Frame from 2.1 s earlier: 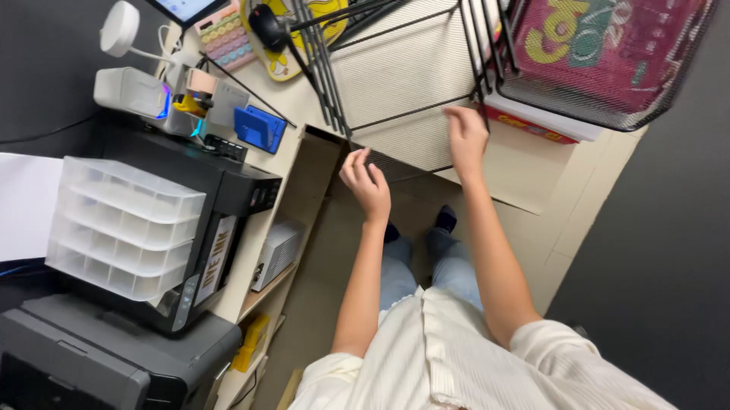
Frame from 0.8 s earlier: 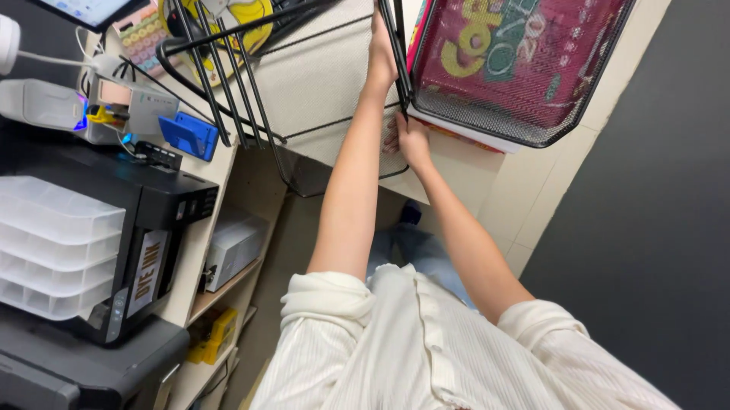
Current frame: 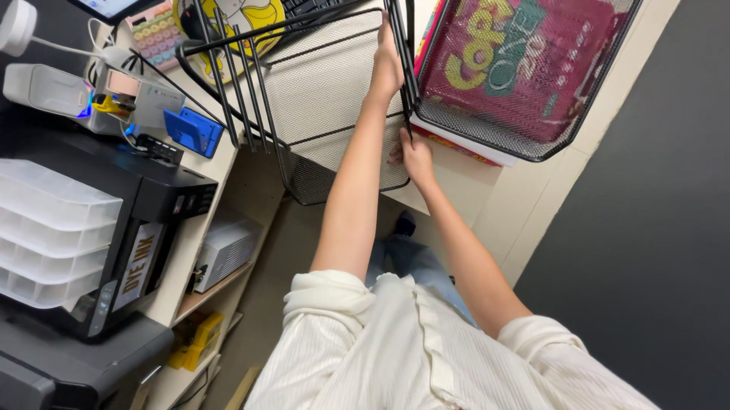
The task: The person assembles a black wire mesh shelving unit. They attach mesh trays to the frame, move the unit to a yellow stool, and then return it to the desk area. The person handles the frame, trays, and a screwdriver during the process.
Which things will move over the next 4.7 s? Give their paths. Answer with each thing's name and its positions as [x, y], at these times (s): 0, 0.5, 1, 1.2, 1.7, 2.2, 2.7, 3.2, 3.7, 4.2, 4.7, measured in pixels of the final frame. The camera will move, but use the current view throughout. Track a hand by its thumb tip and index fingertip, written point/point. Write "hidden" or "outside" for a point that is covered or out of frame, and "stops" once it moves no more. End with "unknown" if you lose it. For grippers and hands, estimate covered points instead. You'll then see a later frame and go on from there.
black wire mesh tray: [333, 105] [331, 102] [335, 103] [329, 103] [322, 103] [319, 105] [316, 105] [298, 106] [318, 102] [326, 106] [323, 108]
left hand: [382, 19]/[392, 13] [303, 144]/[310, 134] [286, 144]/[260, 132] [282, 140]/[259, 125] [270, 142]/[257, 127] [270, 147]/[257, 131] [269, 154]/[257, 138] [308, 136]/[312, 126] [390, 48]/[369, 27] [378, 16]/[378, 5] [369, 12]/[376, 5]
right hand: [403, 130]/[401, 144] [398, 141]/[410, 129] [254, 86]/[250, 77] [236, 80]/[239, 59] [231, 73]/[228, 50] [226, 73]/[221, 51] [225, 71]/[223, 49] [360, 135]/[356, 127] [388, 136]/[401, 120] [393, 120]/[397, 130] [393, 125]/[396, 133]

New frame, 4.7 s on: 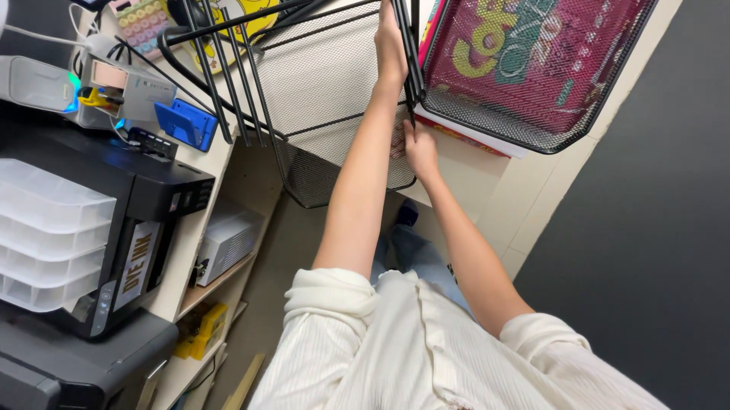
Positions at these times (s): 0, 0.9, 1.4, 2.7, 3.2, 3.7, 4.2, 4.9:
black wire mesh tray: [333, 105] [327, 108] [321, 120] [330, 119] [330, 118] [330, 118] [319, 111] [311, 111]
black metal shelf frame: [310, 59] [322, 67] [322, 67] [326, 73] [325, 75] [314, 70] [302, 57] [288, 62]
left hand: [383, 1]/outside [329, 113]/[334, 99] [253, 148]/[230, 128] [250, 91]/[247, 72] [251, 102]/[240, 87] [366, 120]/[368, 108] [378, 18]/[374, 6] [354, 15]/[373, 10]
right hand: [407, 121]/[408, 129] [395, 154]/[406, 130] [271, 175]/[276, 144] [286, 172]/[269, 134] [307, 162]/[306, 137] [404, 144]/[407, 126] [388, 115]/[388, 120] [379, 117]/[383, 127]

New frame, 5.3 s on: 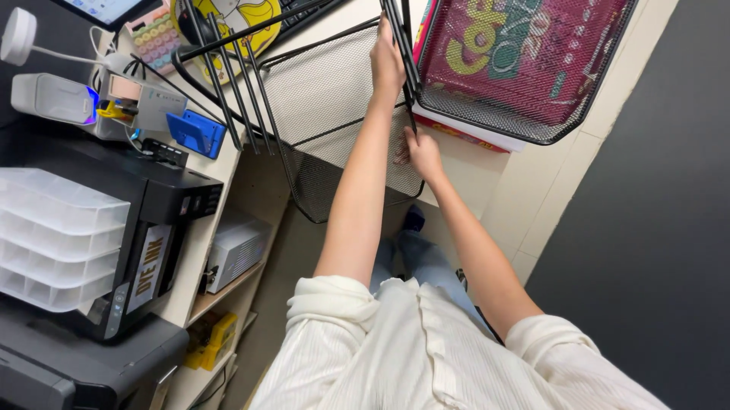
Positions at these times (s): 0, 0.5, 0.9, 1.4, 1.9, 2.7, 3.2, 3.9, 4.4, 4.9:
black wire mesh tray: [340, 120] [359, 121] [364, 128] [356, 135] [357, 131] [362, 132] [359, 134] [369, 123] [364, 127] [365, 130]
black metal shelf frame: [314, 68] [341, 76] [341, 76] [348, 85] [353, 88] [353, 79] [347, 79] [347, 68] [333, 73] [342, 68]
left hand: [391, 26]/[387, 19] [367, 117]/[368, 103] [281, 162]/[270, 147] [286, 114]/[275, 98] [284, 110]/[286, 109] [281, 109]/[280, 103] [287, 130]/[258, 117] [407, 57]/[394, 86] [431, 20]/outside outside/[437, 23]
right hand: [406, 126]/[409, 138] [424, 121]/[422, 127] [430, 125]/[437, 126] [326, 175]/[331, 143] [287, 170]/[300, 135] [312, 187]/[301, 149] [384, 162]/[387, 139] [444, 135]/[450, 127] [430, 120]/[428, 126] [432, 127]/[432, 136]

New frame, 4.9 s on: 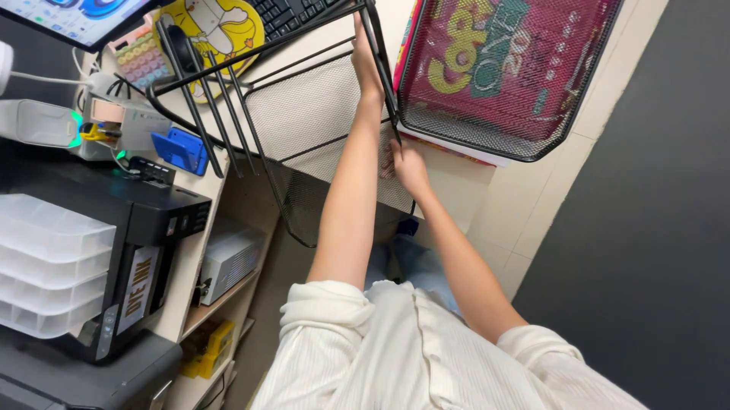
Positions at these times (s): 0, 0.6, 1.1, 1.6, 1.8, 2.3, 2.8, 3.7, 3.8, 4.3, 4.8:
black wire mesh tray: [328, 146] [330, 152] [327, 149] [330, 147] [333, 144] [333, 143] [312, 160] [320, 160] [320, 160] [319, 158] [323, 148]
black metal shelf frame: [294, 89] [291, 89] [290, 85] [289, 81] [289, 81] [284, 95] [304, 98] [309, 97] [309, 98] [302, 100] [290, 92]
left hand: [360, 19]/[388, 42] [357, 21]/[366, 7] [355, 19]/[361, 9] [352, 94]/[345, 76] [297, 188]/[307, 183] [241, 145]/[217, 122] [243, 127]/[244, 118] [240, 122]/[250, 131] [237, 124]/[237, 112] [231, 131]/[221, 119] [340, 131]/[341, 120]
right hand: [395, 141]/[397, 149] [392, 138]/[395, 147] [388, 126]/[389, 136] [388, 118]/[384, 136] [393, 118]/[401, 135] [388, 116]/[398, 134] [254, 203]/[260, 163] [279, 205]/[256, 172] [280, 208]/[254, 175] [352, 170]/[352, 153] [390, 149]/[399, 138]

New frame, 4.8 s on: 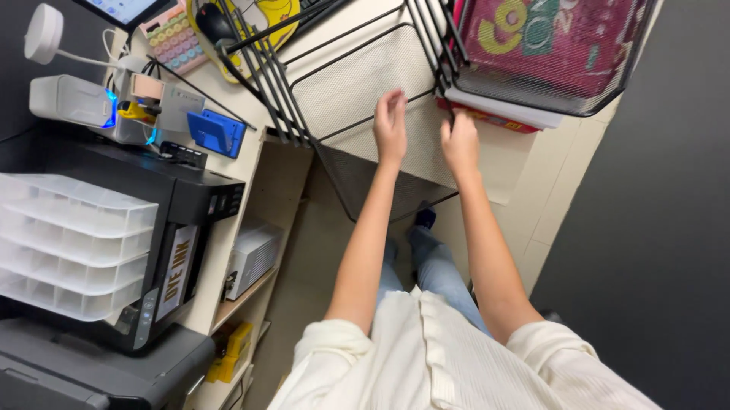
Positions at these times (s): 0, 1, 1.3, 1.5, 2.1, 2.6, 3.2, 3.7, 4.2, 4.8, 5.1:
black wire mesh tray: [376, 123] [376, 140] [383, 143] [384, 144] [378, 130] [379, 125] [386, 122] [387, 122] [388, 126] stops
black metal shelf frame: [351, 63] [337, 71] [343, 69] [347, 72] [356, 53] [361, 59] [376, 59] [372, 59] [369, 59] [360, 51] [360, 51]
left hand: [401, 100]/[400, 90] [401, 10]/[401, 2] [406, 9]/[404, 1] [426, 27]/[404, 1] [286, 157]/[288, 145] [294, 123]/[292, 98] [304, 90]/[303, 84] [298, 92]/[303, 93] [297, 91]/[299, 88] [361, 144]/[366, 139] [443, 58]/[414, 24]
right hand: [446, 119]/[455, 108] [442, 122]/[439, 139] [447, 129]/[445, 143] [450, 126]/[450, 132] [443, 109]/[445, 119] [440, 129]/[458, 110] [316, 159]/[313, 116] [334, 160]/[314, 123] [339, 170]/[317, 133] [461, 126]/[466, 107] [460, 117]/[464, 107]

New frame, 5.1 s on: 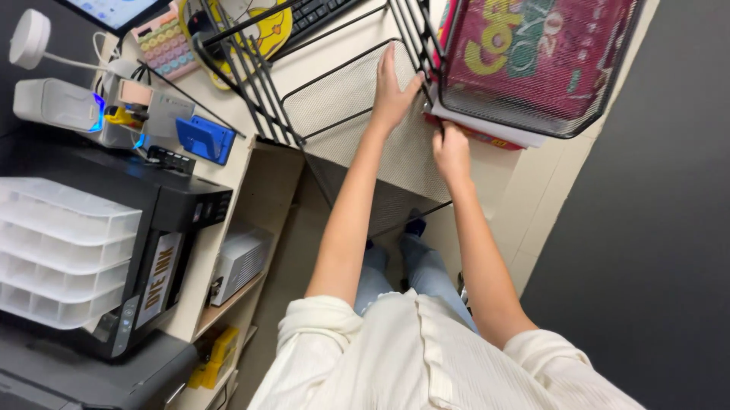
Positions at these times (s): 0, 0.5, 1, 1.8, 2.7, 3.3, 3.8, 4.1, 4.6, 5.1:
black wire mesh tray: [371, 139] [366, 145] [369, 149] [366, 167] [364, 166] [363, 163] [373, 172] [376, 174] [382, 203] [383, 201]
black metal shelf frame: [333, 63] [329, 53] [333, 54] [330, 64] [320, 79] stops
left hand: [420, 73]/[392, 39] [437, 36]/[388, 9] [417, 54]/[381, 14] [421, 49]/[379, 18] [294, 135]/[263, 119] [272, 113]/[266, 96] [270, 110]/[264, 93] [270, 110]/[266, 93] [285, 113]/[263, 102] [325, 193]/[329, 181]
right hand: [438, 130]/[443, 120] [424, 127]/[425, 131] [425, 127]/[424, 124] [424, 144]/[417, 155] [298, 148]/[291, 126] [305, 178]/[288, 140] [319, 198]/[294, 162] [321, 200]/[295, 163] [340, 232]/[314, 197] [324, 223]/[317, 184]

